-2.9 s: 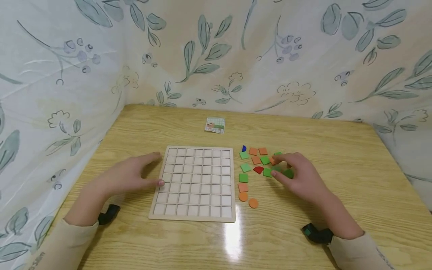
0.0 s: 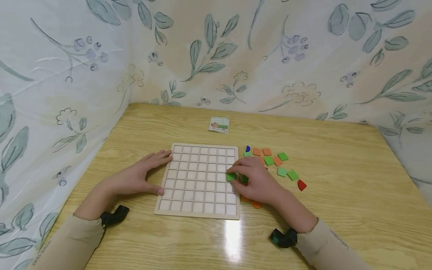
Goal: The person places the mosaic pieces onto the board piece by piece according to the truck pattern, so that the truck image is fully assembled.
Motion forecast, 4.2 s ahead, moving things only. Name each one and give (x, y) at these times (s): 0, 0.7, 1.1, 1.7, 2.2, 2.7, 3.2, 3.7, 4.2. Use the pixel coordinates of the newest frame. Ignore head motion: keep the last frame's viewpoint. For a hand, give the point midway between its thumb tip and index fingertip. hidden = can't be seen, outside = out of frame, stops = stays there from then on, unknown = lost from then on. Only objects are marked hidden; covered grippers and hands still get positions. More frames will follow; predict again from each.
green square tile: (245, 179) (245, 179) (245, 179) (245, 179) (247, 179) (247, 179) (246, 178) (241, 179) (234, 184)
right hand: (231, 179) (231, 180) (235, 179) (245, 180) (249, 180) (249, 179) (248, 180) (244, 181) (236, 186)

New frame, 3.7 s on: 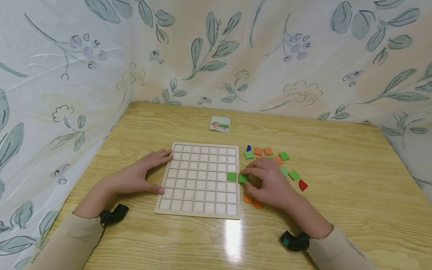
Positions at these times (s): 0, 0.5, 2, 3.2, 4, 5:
green square tile: (242, 178) (235, 184) (232, 187) stops
green square tile: (271, 160) (271, 160) (271, 160) (271, 160) (269, 161) (258, 162)
right hand: (245, 181) (237, 186) (238, 185) (273, 161) (272, 163) (261, 164)

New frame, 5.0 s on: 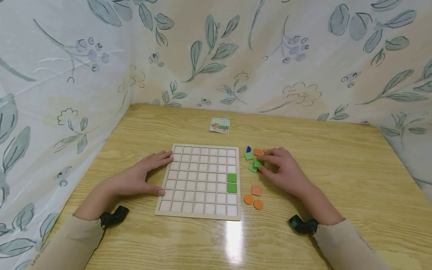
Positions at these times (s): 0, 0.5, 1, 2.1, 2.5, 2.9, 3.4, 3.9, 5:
green square tile: (258, 164) (243, 169) (226, 174) (220, 176) stops
right hand: (260, 166) (245, 171) (227, 177) (222, 179) (225, 177) (234, 174) (256, 171) (276, 170) (294, 178)

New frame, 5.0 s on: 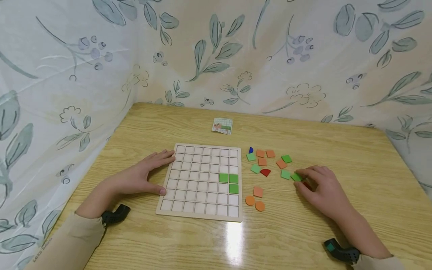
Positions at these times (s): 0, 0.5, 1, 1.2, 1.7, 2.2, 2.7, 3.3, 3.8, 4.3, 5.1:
green square tile: (296, 177) (295, 177) (292, 175) (286, 175) (268, 178) (247, 180) (230, 184) (222, 187) stops
right hand: (298, 180) (298, 179) (295, 177) (290, 178) (270, 180) (249, 182) (230, 185) (223, 189) (223, 188) (229, 184) (268, 157)

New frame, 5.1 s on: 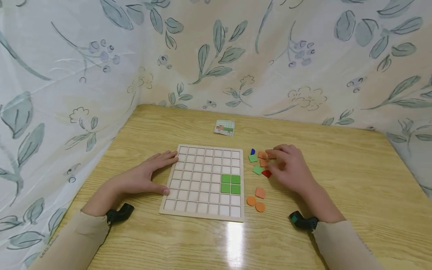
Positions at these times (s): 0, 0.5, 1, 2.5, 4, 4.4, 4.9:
green square tile: (288, 160) (288, 160) (287, 161) (271, 162) (219, 176) stops
right hand: (269, 159) (286, 157) (287, 162) (269, 163) (217, 178) stops

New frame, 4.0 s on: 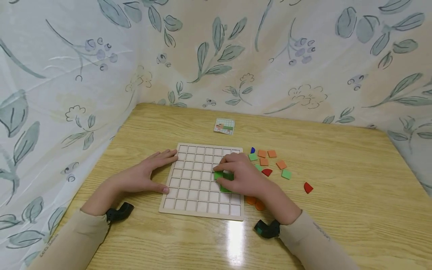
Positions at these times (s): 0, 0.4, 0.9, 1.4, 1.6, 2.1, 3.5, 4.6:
light green tile: (259, 168) (259, 168) (259, 168) (259, 168) hidden hidden (257, 169) (250, 171)
right hand: (217, 177) (214, 178) (214, 177) (216, 177) (220, 177) (239, 172) (256, 171) (249, 173)

